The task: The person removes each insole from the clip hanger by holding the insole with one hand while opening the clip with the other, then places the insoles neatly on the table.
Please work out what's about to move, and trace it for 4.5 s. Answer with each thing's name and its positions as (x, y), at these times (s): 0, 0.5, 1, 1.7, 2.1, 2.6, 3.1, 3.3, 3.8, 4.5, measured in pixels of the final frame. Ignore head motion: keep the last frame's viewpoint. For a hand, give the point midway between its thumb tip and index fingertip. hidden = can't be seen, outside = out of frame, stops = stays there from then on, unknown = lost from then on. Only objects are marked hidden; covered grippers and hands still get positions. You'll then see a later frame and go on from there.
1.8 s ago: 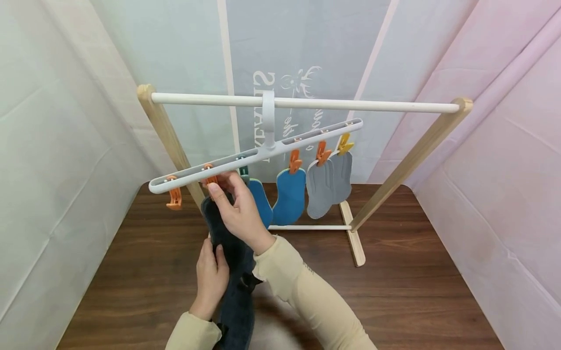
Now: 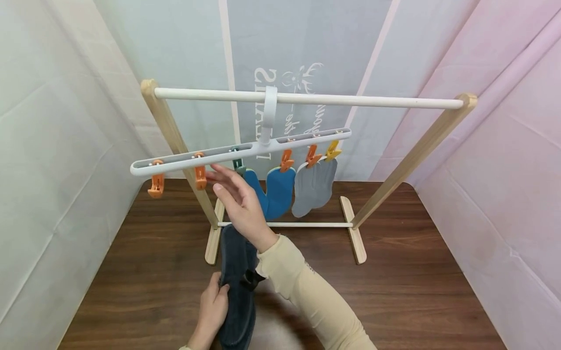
blue insole: (256, 188) (256, 188) (256, 188) (256, 188) (256, 188) (256, 188) (241, 199) (242, 203) (243, 208) (245, 211)
left hand: (230, 283) (234, 292) (234, 288) (235, 271) (231, 239) (242, 215) (243, 208) (243, 210) (241, 214) (241, 219)
right hand: (215, 177) (217, 181) (223, 183) (237, 182) (246, 180) (257, 174) (252, 171) (247, 172) (238, 167) (236, 165)

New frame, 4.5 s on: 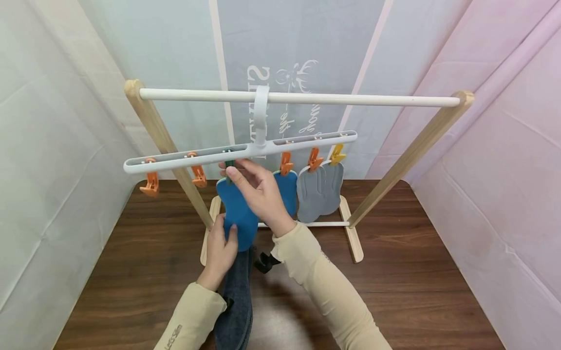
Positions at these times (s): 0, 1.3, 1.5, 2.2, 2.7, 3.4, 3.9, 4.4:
blue insole: (238, 214) (255, 254) (261, 259) (264, 273) (271, 284) (277, 294) stops
left hand: (236, 220) (253, 264) (260, 269) (262, 284) (271, 291) (275, 299) stops
right hand: (228, 166) (228, 164) (230, 164) (234, 168) (241, 169) (267, 179) (285, 177) (291, 176)

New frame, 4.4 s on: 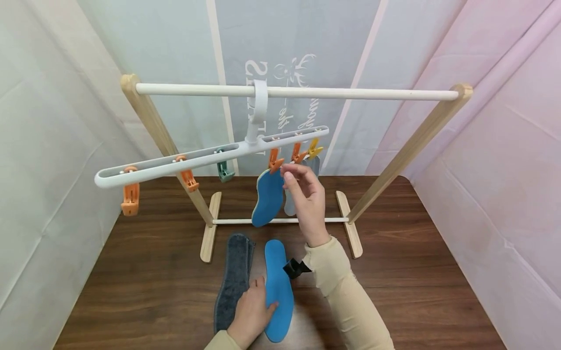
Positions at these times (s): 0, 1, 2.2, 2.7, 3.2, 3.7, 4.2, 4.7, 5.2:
blue insole: (268, 198) (268, 198) (263, 209) (265, 210) (266, 213) (266, 217) (267, 222) (271, 240) (270, 254)
left hand: (275, 297) (246, 228) (262, 225) (263, 227) (262, 230) (261, 234) (261, 239) (266, 255) (268, 270)
right hand: (289, 172) (283, 159) (276, 158) (277, 160) (279, 159) (278, 159) (272, 161) stops

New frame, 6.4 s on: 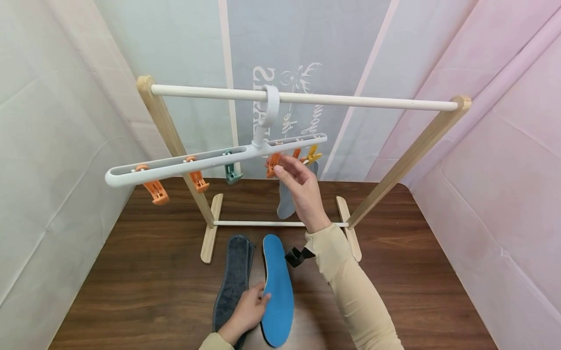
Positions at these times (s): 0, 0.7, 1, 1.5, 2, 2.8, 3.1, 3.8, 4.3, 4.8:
light gray insole: (285, 199) (285, 199) (285, 199) (285, 199) (285, 199) (294, 174) (296, 171) (300, 182) (307, 196) (313, 204)
left hand: (276, 299) (273, 299) (275, 280) (278, 244) (278, 215) (285, 189) (288, 187) (291, 189) (297, 206) (299, 214)
right hand: (282, 162) (283, 166) (286, 167) (291, 167) (298, 169) (307, 165) (312, 165) (314, 167) (312, 168) (326, 173)

